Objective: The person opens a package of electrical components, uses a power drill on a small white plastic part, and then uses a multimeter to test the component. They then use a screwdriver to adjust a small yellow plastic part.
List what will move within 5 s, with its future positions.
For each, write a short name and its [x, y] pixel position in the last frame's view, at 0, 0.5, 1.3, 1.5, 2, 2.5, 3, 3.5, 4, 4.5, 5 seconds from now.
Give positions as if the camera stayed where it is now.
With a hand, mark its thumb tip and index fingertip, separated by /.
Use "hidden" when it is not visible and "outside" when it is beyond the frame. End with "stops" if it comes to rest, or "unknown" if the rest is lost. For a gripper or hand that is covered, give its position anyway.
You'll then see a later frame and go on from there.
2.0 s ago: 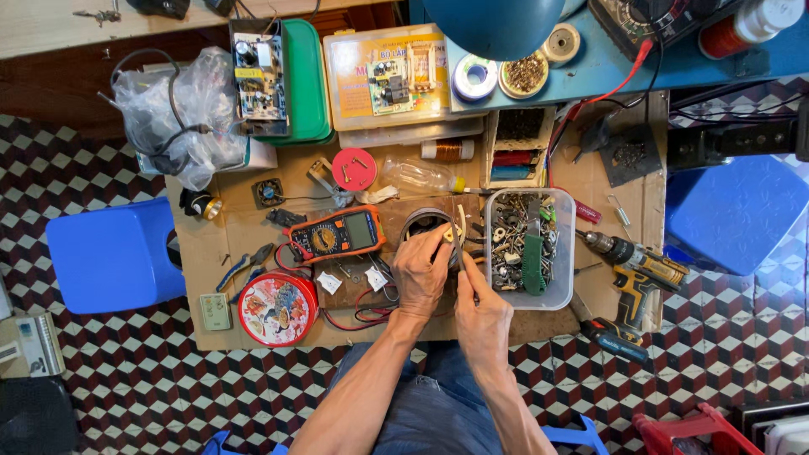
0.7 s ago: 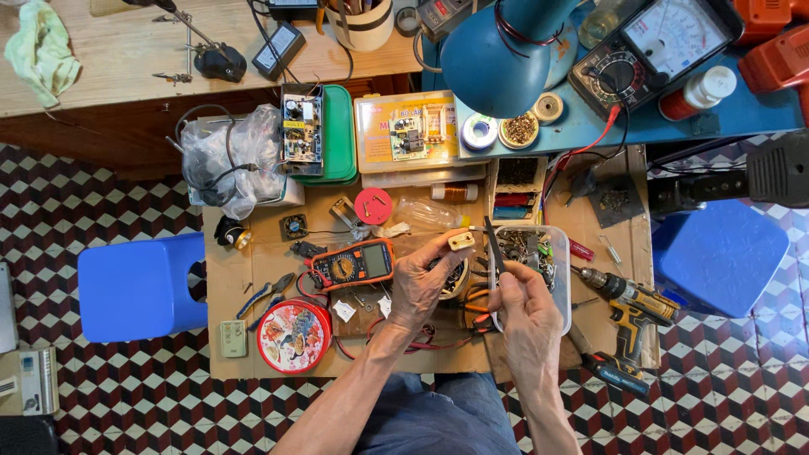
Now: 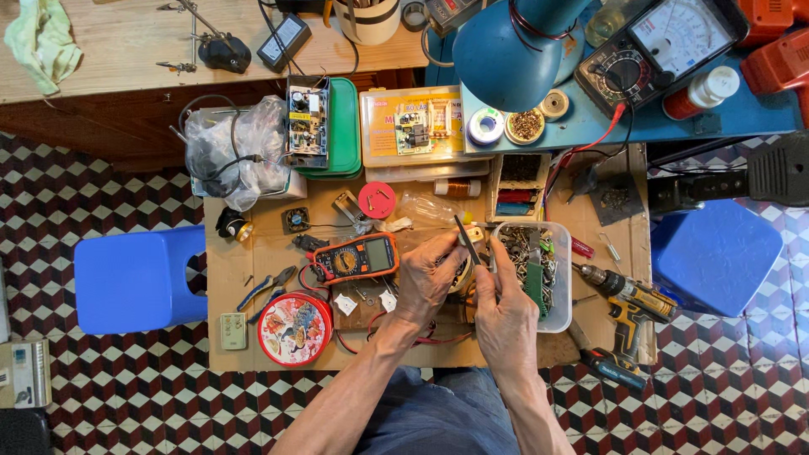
small cream plastic plug socket: [470, 235] [470, 246] [468, 249] [457, 245] [468, 288] [504, 276] [516, 276] [502, 261] [487, 245] stops
thin metal hand file: [468, 240] [467, 233] [474, 231] [506, 251] [485, 257] [520, 235] [536, 245] [514, 228] [504, 209] stops
left hand: [465, 247]/[464, 230] [465, 251]/[467, 233] [464, 252]/[463, 232] [460, 256]/[457, 251] [473, 299]/[472, 251] [471, 287]/[473, 264] [507, 281]/[513, 272] [495, 266]/[495, 257] [482, 253]/[481, 243] [484, 249]/[479, 242] [490, 256]/[479, 236]
right hand: [478, 271]/[494, 239] [477, 267]/[489, 238] [481, 262]/[493, 239] [507, 273]/[504, 262] [486, 281]/[481, 285] [519, 261]/[521, 270] [527, 268]/[528, 279] [515, 248]/[515, 253] [506, 231]/[498, 237] [501, 226]/[495, 233] [501, 239]/[488, 234]

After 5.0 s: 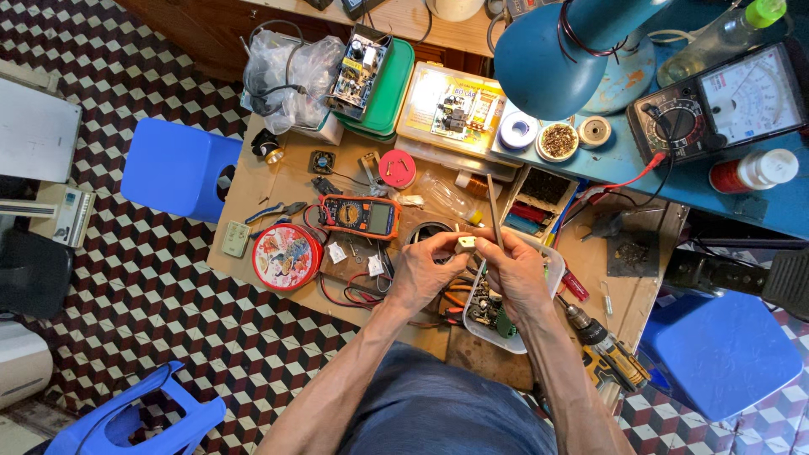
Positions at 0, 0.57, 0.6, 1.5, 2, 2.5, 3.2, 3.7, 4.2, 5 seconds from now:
small cream plastic plug socket: [465, 244] [472, 240] [473, 240] [474, 243] [445, 235] [438, 221] [436, 215] stops
thin metal hand file: [494, 212] [495, 231] [494, 231] [487, 229] [491, 249] [453, 226] [438, 210] [438, 219] [438, 201] [438, 205]
left hand: [466, 255]/[464, 233] [469, 252]/[470, 228] [470, 253]/[470, 227] [472, 255]/[470, 232] [450, 243]/[442, 229] [444, 225]/[433, 217] [439, 222]/[430, 212] stops
right hand: [483, 243]/[474, 235] [478, 255]/[483, 243] [475, 256]/[483, 243] [467, 256]/[486, 241] [500, 275]/[496, 262] [459, 251]/[461, 231] [447, 245]/[448, 219] [443, 236]/[446, 212] stops

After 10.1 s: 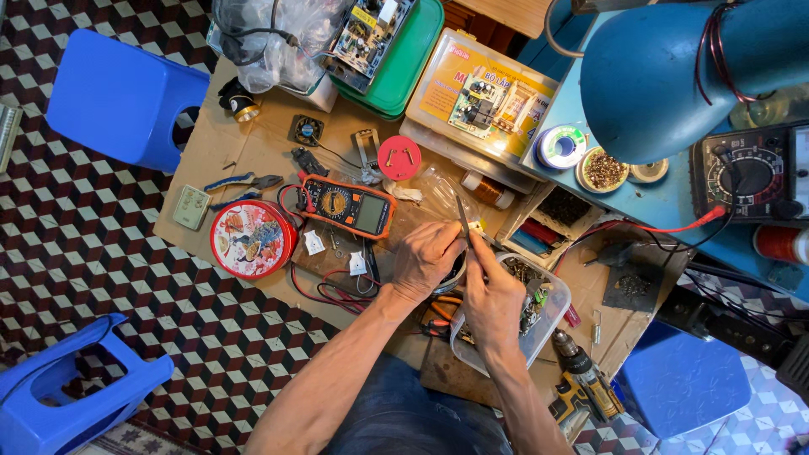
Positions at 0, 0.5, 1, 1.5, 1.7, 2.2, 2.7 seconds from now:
small cream plastic plug socket: [470, 230] [473, 231] [467, 229] [472, 228] [469, 230] [475, 240] [521, 296]
thin metal hand file: [464, 224] [468, 239] [469, 214] [472, 233] [471, 229] [520, 297] [544, 314]
left hand: [461, 240]/[461, 226] [462, 241]/[462, 228] [464, 241]/[465, 222] [467, 241]/[465, 222] [465, 241]/[464, 220] [478, 251]/[475, 229] [527, 315]/[526, 287]
right hand: [471, 260]/[475, 235] [471, 260]/[476, 234] [473, 260]/[477, 238] [477, 258]/[484, 232] [476, 256]/[483, 235] [520, 339]/[523, 323] [551, 327]/[546, 310]

